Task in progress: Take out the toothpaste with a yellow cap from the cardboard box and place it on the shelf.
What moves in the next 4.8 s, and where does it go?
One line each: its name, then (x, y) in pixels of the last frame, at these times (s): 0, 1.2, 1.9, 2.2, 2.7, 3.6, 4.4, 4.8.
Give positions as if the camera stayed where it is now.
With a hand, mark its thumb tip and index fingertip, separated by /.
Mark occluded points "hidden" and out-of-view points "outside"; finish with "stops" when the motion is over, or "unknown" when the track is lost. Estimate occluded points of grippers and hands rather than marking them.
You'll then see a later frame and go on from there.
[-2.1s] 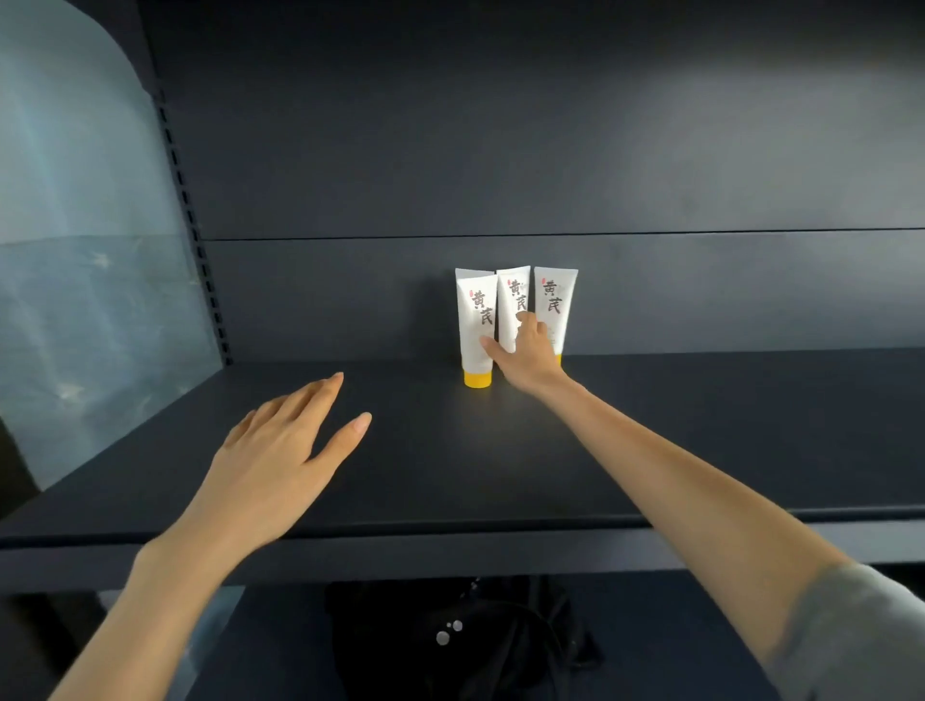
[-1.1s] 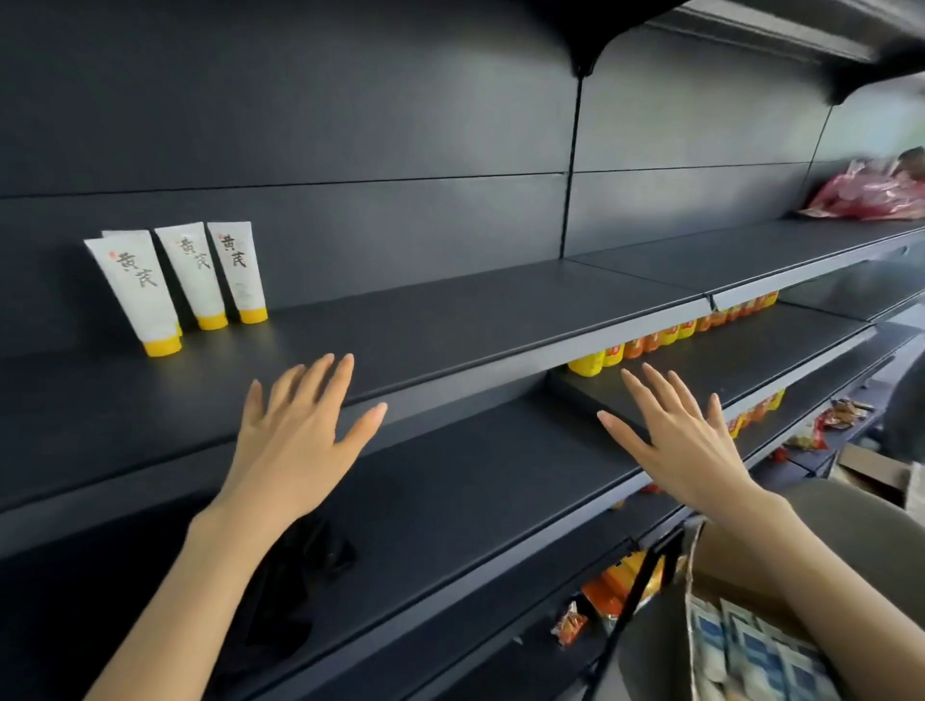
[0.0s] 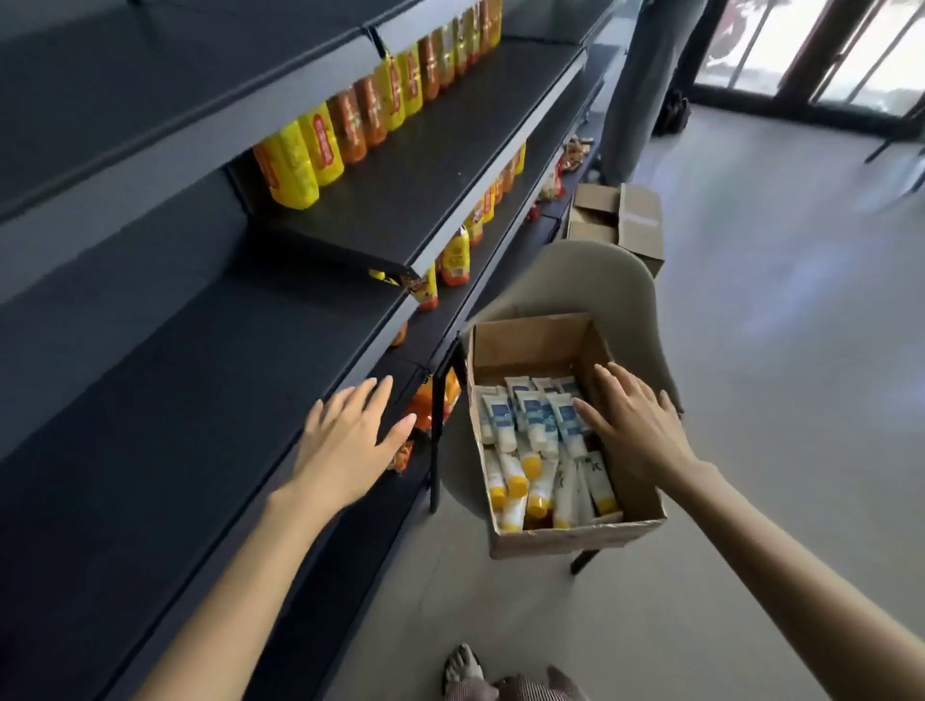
white toothpaste tube with yellow cap: hidden (564, 492) (543, 440) (501, 435) (456, 423) (443, 430) (68, 545) hidden
white toothpaste tube with yellow cap: hidden (528, 424) (528, 424) (528, 424) (528, 424) (528, 460) (274, 422) hidden
left hand: (410, 410)/(388, 366) (491, 434)/(475, 408) (515, 421)/(506, 407) (502, 424)/(501, 420) (456, 412)/(459, 409) (446, 420)/(445, 416) (82, 537)/(72, 476) unknown
right hand: (575, 398)/(596, 360) (548, 497)/(576, 492) (544, 447)/(537, 442) (502, 451)/(504, 440) (526, 457)/(528, 457) (525, 466)/(533, 475) (302, 479)/(293, 390) unknown

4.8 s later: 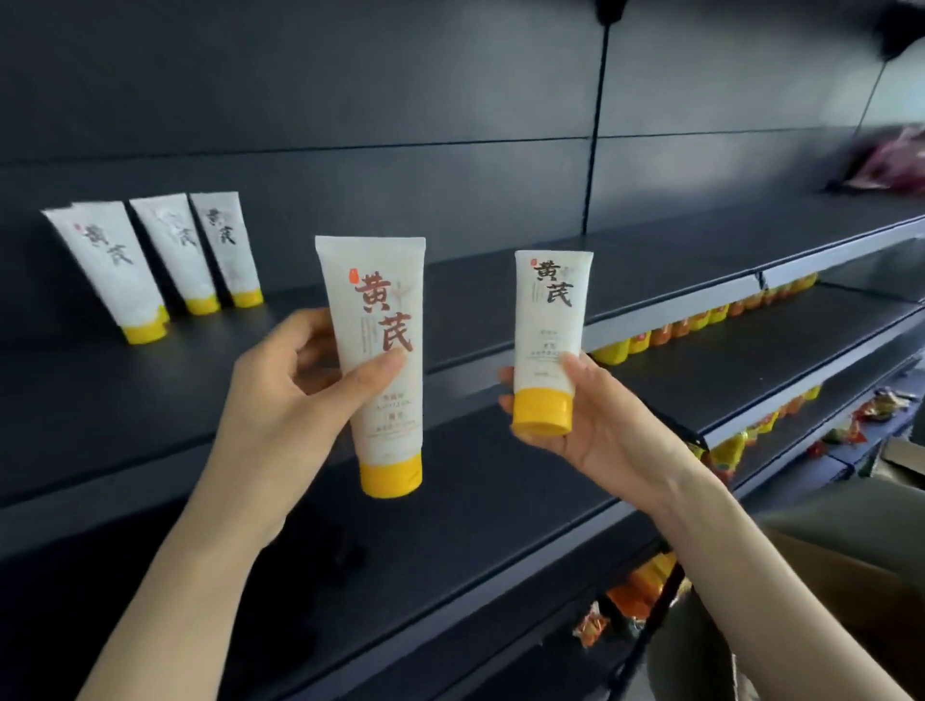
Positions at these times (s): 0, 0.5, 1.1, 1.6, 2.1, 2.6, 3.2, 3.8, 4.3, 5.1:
white toothpaste tube with yellow cap: (380, 364) outside outside outside outside (70, 169) (244, 221) (227, 249) stops
white toothpaste tube with yellow cap: (549, 341) (253, 226) (191, 257) (178, 258) (169, 256) stops
left hand: (401, 357)/(382, 315) outside outside outside outside (87, 166)/(62, 126) (81, 316)/(26, 258) (39, 343)/outside (39, 332)/outside (164, 307)/(156, 267)
right hand: (562, 354)/(520, 334) (233, 254)/(230, 240) (193, 288)/(197, 252) (185, 290)/(200, 270) (192, 247)/(214, 226) (80, 227)/(81, 185) (231, 247)/(257, 229) (218, 274)/(245, 254) (222, 283)/(251, 260) (364, 301)/(402, 257)

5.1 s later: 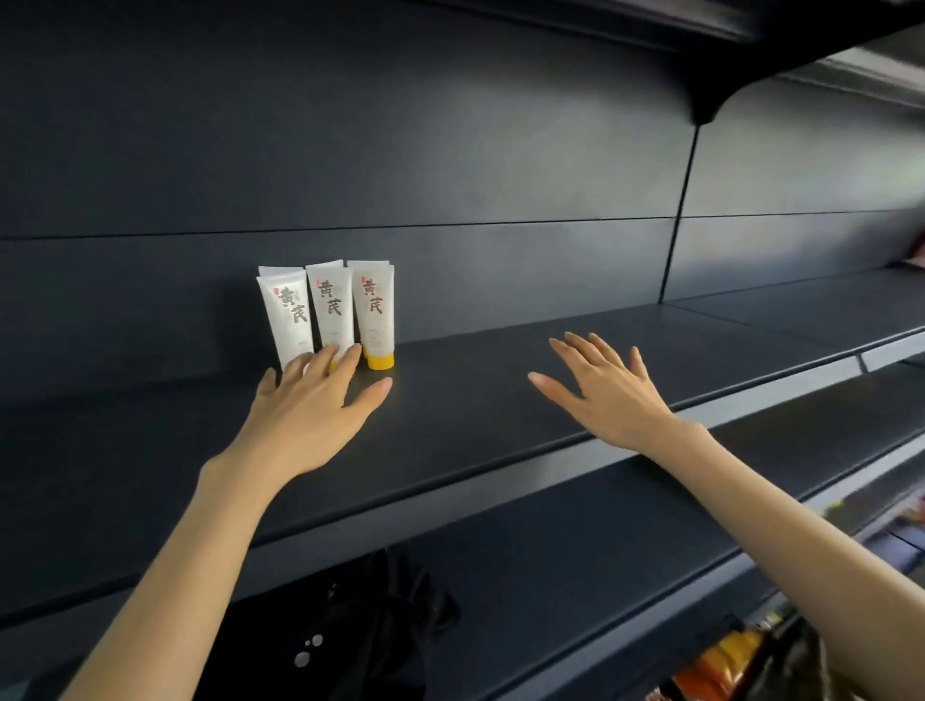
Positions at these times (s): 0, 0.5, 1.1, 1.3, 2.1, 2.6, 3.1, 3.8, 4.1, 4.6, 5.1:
left hand: (383, 375)/(361, 336) (594, 416)/(548, 361) outside/(849, 491) outside/(845, 533) outside/(865, 675) outside/(852, 695) outside outside outside outside outside
right hand: (536, 375)/(553, 334) (817, 443)/(815, 387) outside outside outside outside outside outside outside outside outside

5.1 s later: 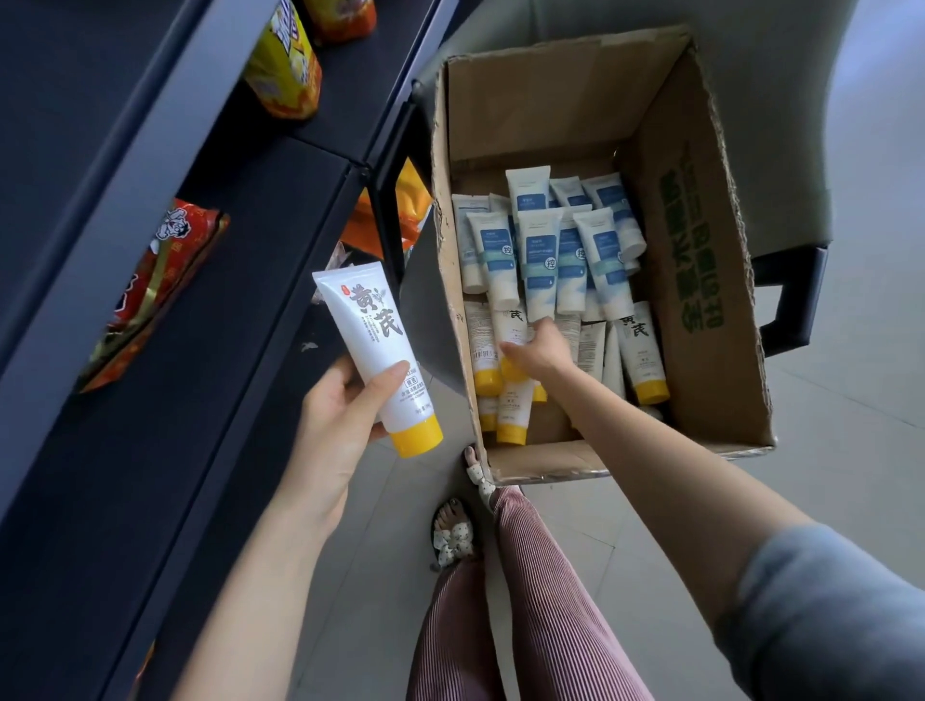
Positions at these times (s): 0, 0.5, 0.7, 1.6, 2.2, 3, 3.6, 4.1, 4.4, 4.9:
white toothpaste tube with yellow cap: (512, 344) (494, 373) (499, 366) hidden hidden hidden hidden hidden hidden hidden
right hand: (503, 340)/(532, 329) (489, 389)/(494, 393) (486, 401)/(483, 393) unknown

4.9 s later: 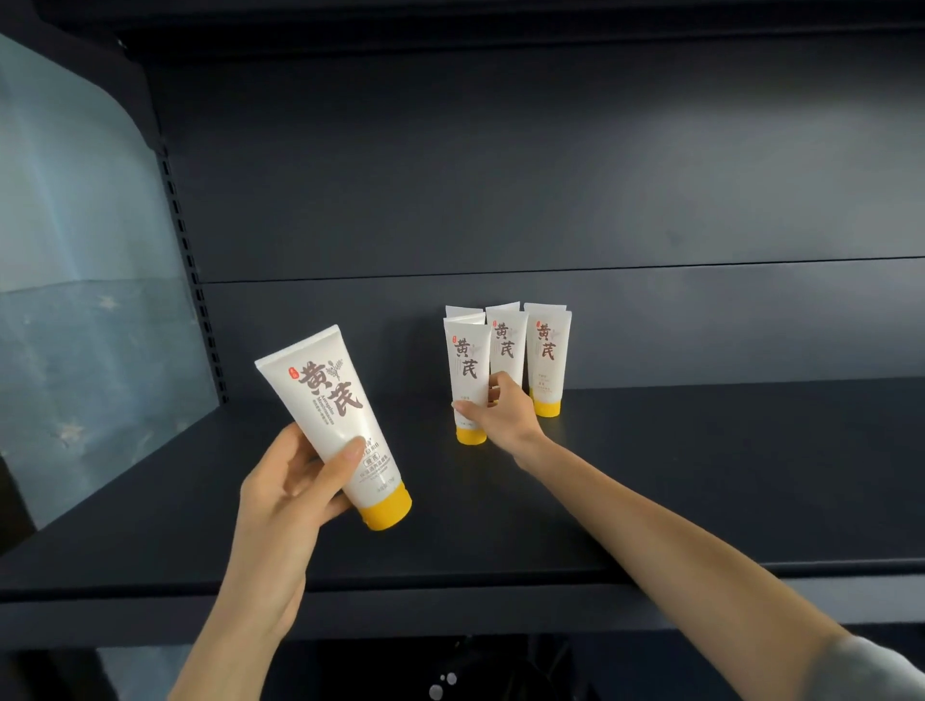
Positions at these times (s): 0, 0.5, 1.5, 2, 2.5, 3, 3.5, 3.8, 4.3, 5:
white toothpaste tube with yellow cap: (338, 426) (367, 400) (476, 390) (516, 370) (511, 375) (512, 373) (512, 373) (512, 373) (512, 373) hidden
left hand: (358, 451)/(353, 408) (389, 425)/(381, 390) (443, 427)/(447, 380) (381, 462)/(371, 416) (360, 470)/(353, 426) (338, 485)/(332, 440) (426, 538)/(409, 461) (603, 593)/(543, 474) outside outside
right hand: (457, 402)/(480, 381) (468, 418)/(479, 355) (467, 451)/(471, 399) (505, 404)/(520, 375) (499, 408)/(519, 383) (578, 382)/(605, 361) (810, 571)/(834, 474) outside outside unknown

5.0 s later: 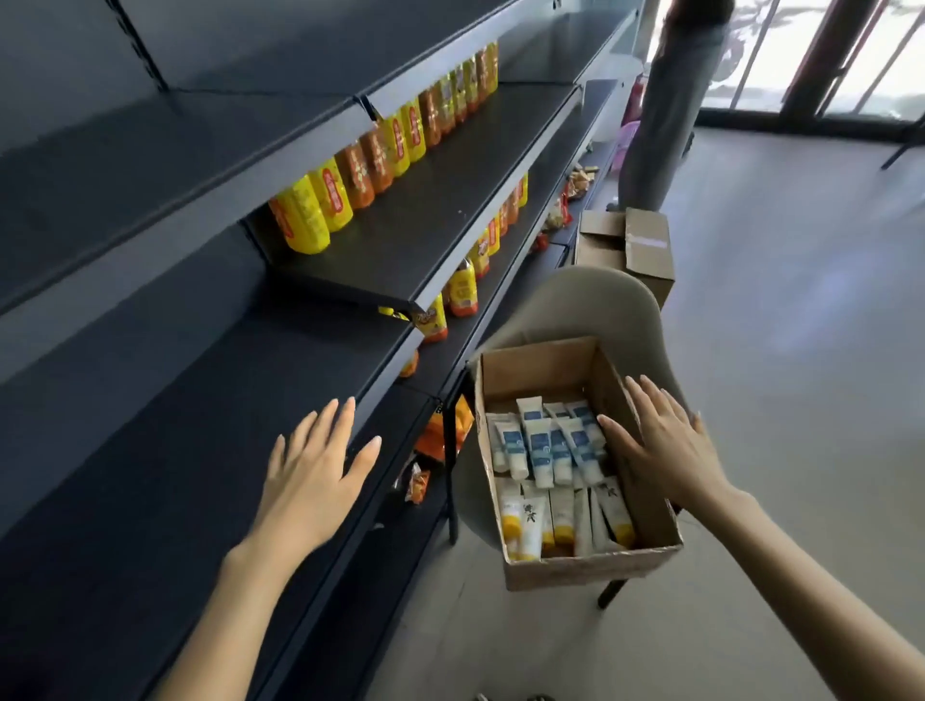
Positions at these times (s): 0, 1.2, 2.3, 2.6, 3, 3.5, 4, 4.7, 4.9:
white toothpaste tube with yellow cap: (530, 526) (533, 534) (503, 457) (478, 465) (454, 472) (450, 484) (445, 483) (406, 439) (376, 421)
white toothpaste tube with yellow cap: (510, 510) (510, 510) (510, 510) (510, 510) (510, 510) (509, 506) (511, 503) (490, 422) (465, 407)
left hand: (373, 435)/(347, 386) (495, 464)/(477, 437) (515, 443)/(511, 437) (493, 449)/(488, 446) (468, 452)/(466, 450) (461, 461)/(458, 457) (455, 465)/(452, 460) (412, 434)/(413, 425) (381, 421)/(383, 405)
right hand: (602, 416)/(628, 372) (511, 534)/(547, 523) (507, 473)/(509, 463) (496, 475)/(495, 471) (519, 499)/(528, 496) (498, 500)/(518, 486) (507, 501)/(511, 501) (489, 442)/(473, 415) (461, 429)/(443, 404)

